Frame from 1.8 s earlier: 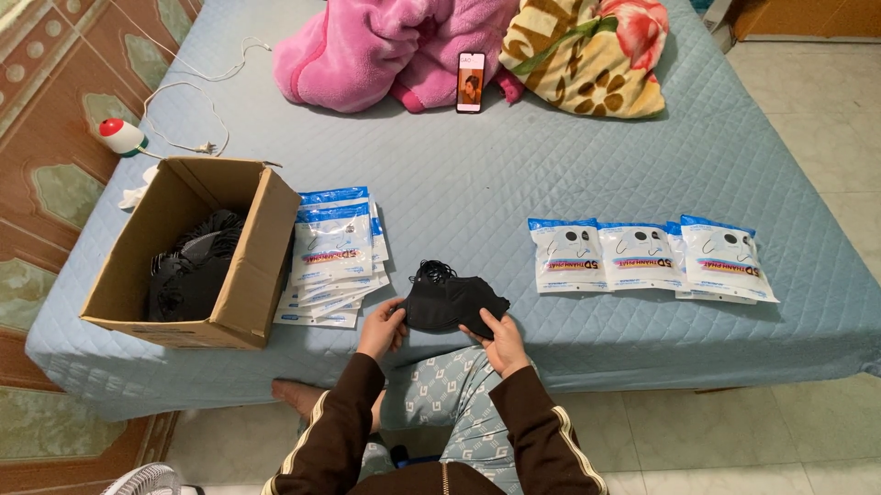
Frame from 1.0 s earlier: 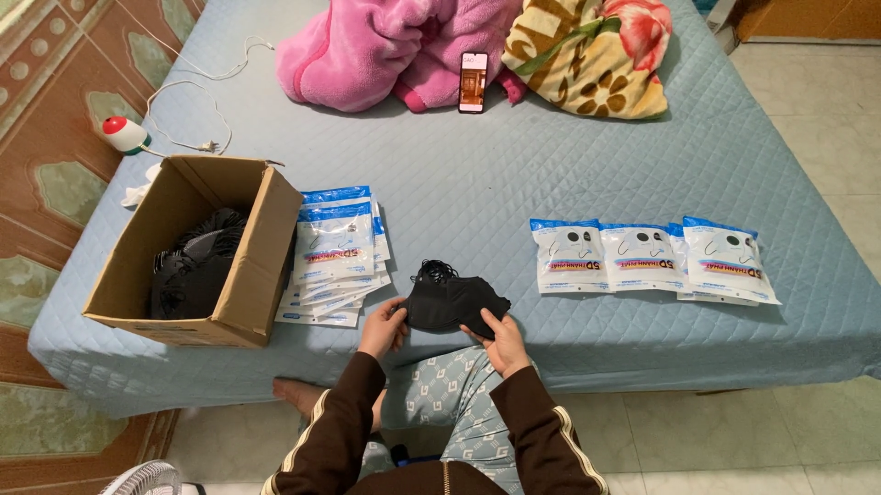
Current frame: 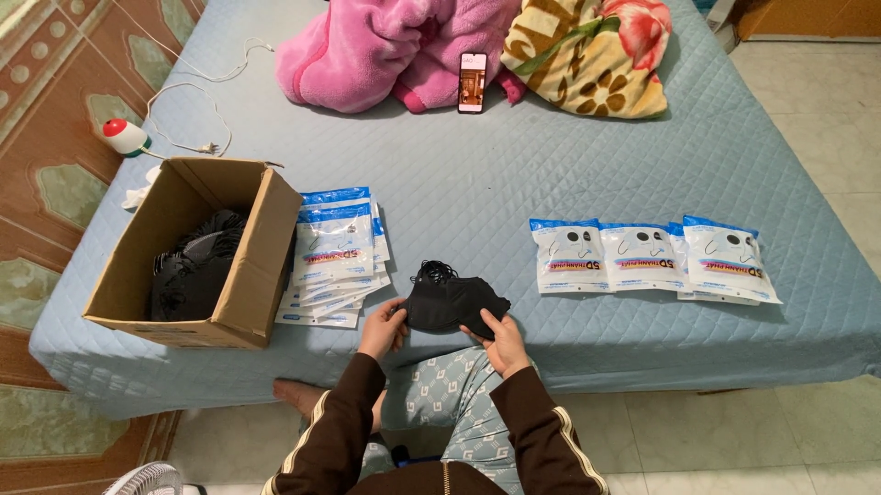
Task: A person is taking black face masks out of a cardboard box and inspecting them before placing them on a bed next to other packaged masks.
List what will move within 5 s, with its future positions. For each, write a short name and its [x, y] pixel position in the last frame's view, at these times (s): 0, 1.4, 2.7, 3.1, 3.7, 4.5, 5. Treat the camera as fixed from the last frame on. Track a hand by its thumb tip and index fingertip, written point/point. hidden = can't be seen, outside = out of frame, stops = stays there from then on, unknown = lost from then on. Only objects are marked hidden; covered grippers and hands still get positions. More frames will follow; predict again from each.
black face mask: [431, 305] [431, 305] [431, 306] [430, 306] [419, 290] [419, 290] hidden
black face mask: hidden hidden hidden hidden hidden [457, 301] [430, 298]
left hand: [402, 310]/[404, 301] [401, 310]/[403, 301] [401, 310]/[403, 301] [400, 310]/[402, 301] [446, 306]/[435, 281] [434, 305]/[432, 304] [406, 307]/[403, 300]
right hand: [481, 308]/[482, 305] [481, 307]/[482, 305] [480, 307]/[480, 305] [479, 306]/[479, 305] [472, 310]/[472, 302] [479, 308]/[478, 300] [497, 298]/[495, 297]

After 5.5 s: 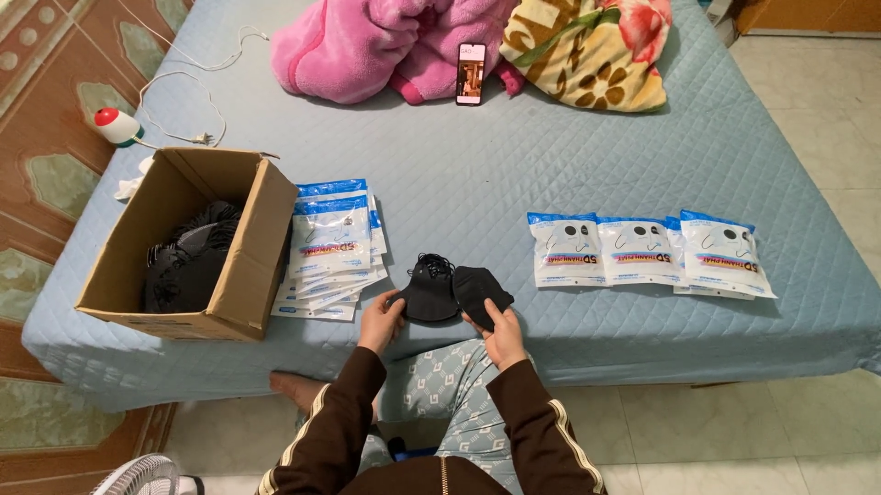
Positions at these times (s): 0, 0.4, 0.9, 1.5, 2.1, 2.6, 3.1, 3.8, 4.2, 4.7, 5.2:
left hand: [400, 301]/[399, 294] [399, 300]/[399, 295] [399, 301]/[399, 295] [399, 301]/[400, 296] [399, 302]/[400, 295] [399, 302]/[400, 295] [399, 302]/[400, 295] [399, 302]/[400, 296] [392, 299]/[386, 288] [443, 306]/[430, 281] [440, 306]/[437, 301]
right hand: [488, 299]/[486, 297] [485, 300]/[484, 298] [485, 300]/[484, 297] [484, 301]/[484, 297] [484, 301]/[483, 296] [484, 300]/[482, 296] [484, 301]/[482, 298] [483, 301]/[481, 296] [479, 300]/[477, 296] [469, 307]/[467, 300] [468, 307]/[467, 297]

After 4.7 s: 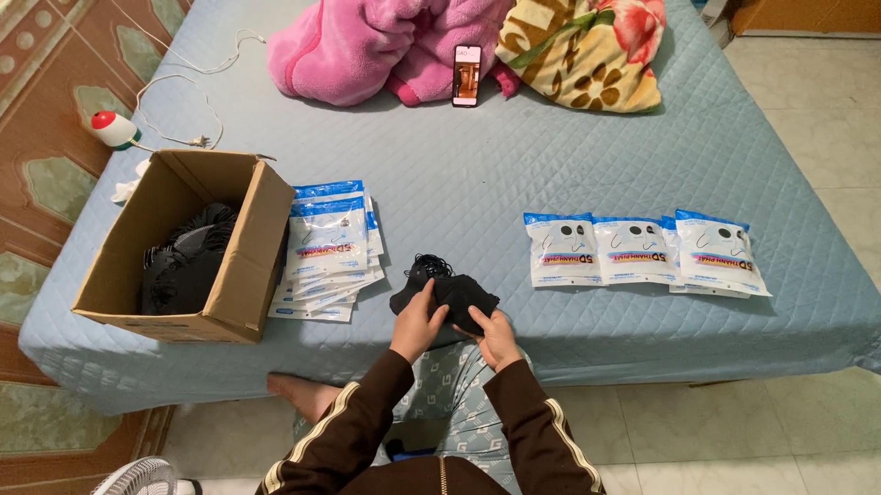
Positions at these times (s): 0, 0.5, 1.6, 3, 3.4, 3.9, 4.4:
stack of black face masks: [465, 300] [469, 302] [486, 291] [477, 296] stops
black face mask: hidden [458, 298] [427, 296] [425, 299] [425, 298] [425, 300] [418, 288]
left hand: [444, 306]/[430, 280] [440, 306]/[437, 300] [400, 302]/[396, 292] [398, 301]/[397, 296] [398, 302]/[397, 297] [398, 302]/[396, 297] [396, 295]/[392, 285]
right hand: [470, 306]/[467, 299] [468, 306]/[467, 297] [494, 294]/[492, 293] [485, 298]/[483, 295] stops

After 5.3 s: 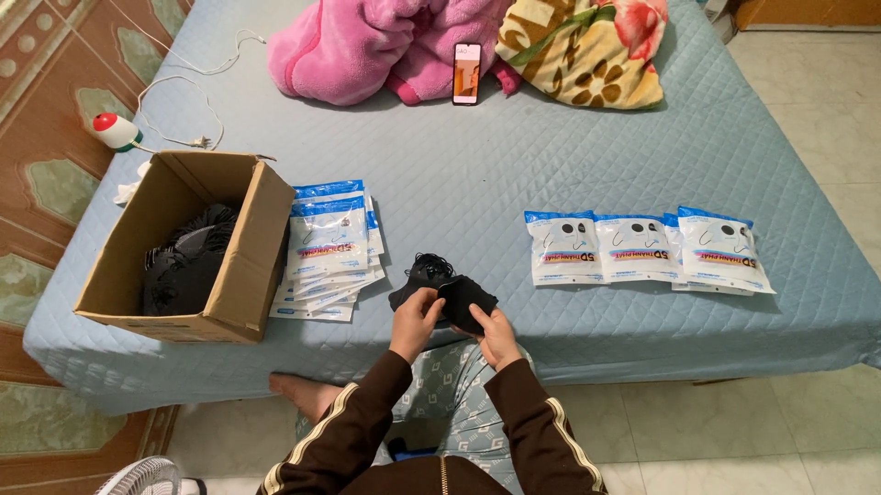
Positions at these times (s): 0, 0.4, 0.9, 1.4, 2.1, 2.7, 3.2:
stack of black face masks: [468, 302] [472, 302] [484, 291] [476, 294] [464, 301] [462, 305] [474, 302]
black face mask: [460, 298] [453, 295] [425, 293] [425, 295] [416, 285] stops
left hand: [442, 301]/[439, 296] [427, 298]/[427, 298] [398, 301]/[395, 291] [398, 303]/[389, 287] [439, 310]/[431, 282] [435, 307]/[434, 303] [421, 297]/[420, 297]
right hand: [472, 305]/[468, 298] [483, 300]/[477, 294] [496, 292]/[492, 290] [486, 296]/[482, 292] [468, 307]/[468, 296] [461, 309]/[460, 298] [492, 294]/[481, 290]

